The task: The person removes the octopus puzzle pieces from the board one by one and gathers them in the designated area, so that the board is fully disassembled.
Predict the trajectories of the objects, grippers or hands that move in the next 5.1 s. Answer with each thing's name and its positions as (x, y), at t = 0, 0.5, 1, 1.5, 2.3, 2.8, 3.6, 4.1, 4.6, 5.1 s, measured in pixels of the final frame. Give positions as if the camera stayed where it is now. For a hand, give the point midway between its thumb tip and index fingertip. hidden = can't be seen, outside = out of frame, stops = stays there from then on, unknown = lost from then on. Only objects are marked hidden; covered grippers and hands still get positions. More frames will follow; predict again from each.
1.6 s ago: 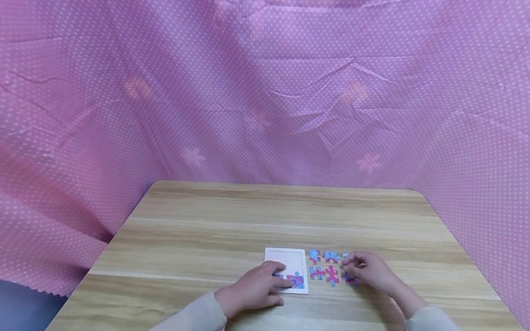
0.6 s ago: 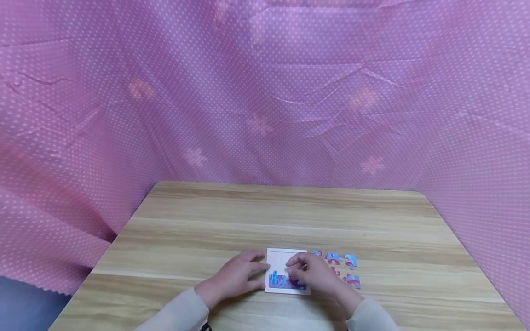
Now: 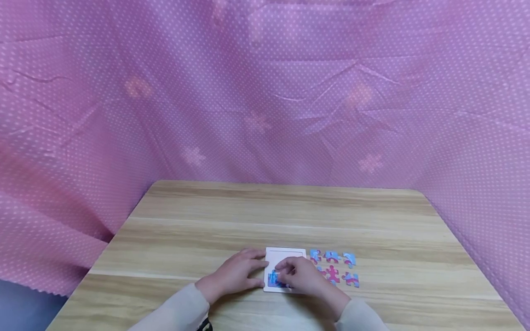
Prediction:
blue and purple corner puzzle piece: (273, 279) (284, 292) (287, 296) (297, 292) (333, 305) (335, 309) hidden hidden hidden (336, 312)
blue and pink edge puzzle piece: (282, 284) (282, 284) (282, 284) (282, 284) (282, 284) (282, 284) (282, 284) (291, 285) (292, 287) (302, 284)
left hand: (264, 272) (272, 285) (275, 290) (277, 290) unknown
right hand: (272, 275) (282, 288) (288, 288) (296, 282) (330, 296) (332, 298) (297, 295) (298, 295) (298, 295) (307, 288)

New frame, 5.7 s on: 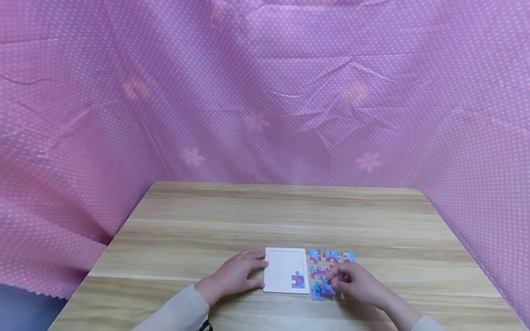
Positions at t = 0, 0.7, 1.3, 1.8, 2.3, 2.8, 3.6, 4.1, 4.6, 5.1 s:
blue and pink edge puzzle piece: (326, 289) (334, 296) (336, 299) stops
magenta and blue corner puzzle piece: (298, 281) (298, 281) (298, 281) (298, 281) (297, 282) (296, 280) (321, 274) (357, 292) (364, 303) (359, 300)
right hand: (325, 283) (333, 291) (326, 286) (298, 277) (290, 279) (291, 276) (317, 268) (350, 282) (357, 294) (355, 291)

